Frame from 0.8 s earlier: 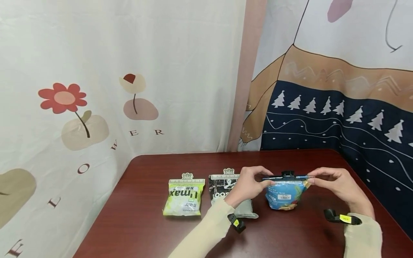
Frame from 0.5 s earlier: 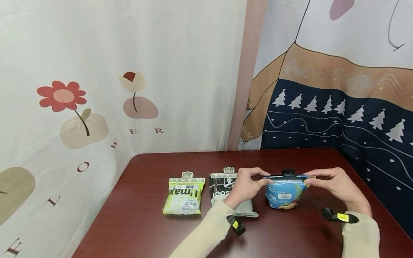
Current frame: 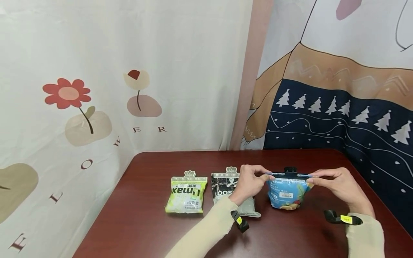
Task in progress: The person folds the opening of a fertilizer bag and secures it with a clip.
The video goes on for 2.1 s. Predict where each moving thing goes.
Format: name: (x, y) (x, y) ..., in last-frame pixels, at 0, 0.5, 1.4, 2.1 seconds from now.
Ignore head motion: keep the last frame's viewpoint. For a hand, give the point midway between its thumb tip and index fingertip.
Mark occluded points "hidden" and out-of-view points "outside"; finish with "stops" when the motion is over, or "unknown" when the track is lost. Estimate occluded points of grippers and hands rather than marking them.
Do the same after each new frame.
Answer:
blue fertilizer bag with black clip: (288, 191) (287, 192) (285, 196) (283, 199)
left hand: (270, 176) (266, 173) (262, 177) (259, 181)
right hand: (304, 178) (300, 174) (292, 176) (288, 182)

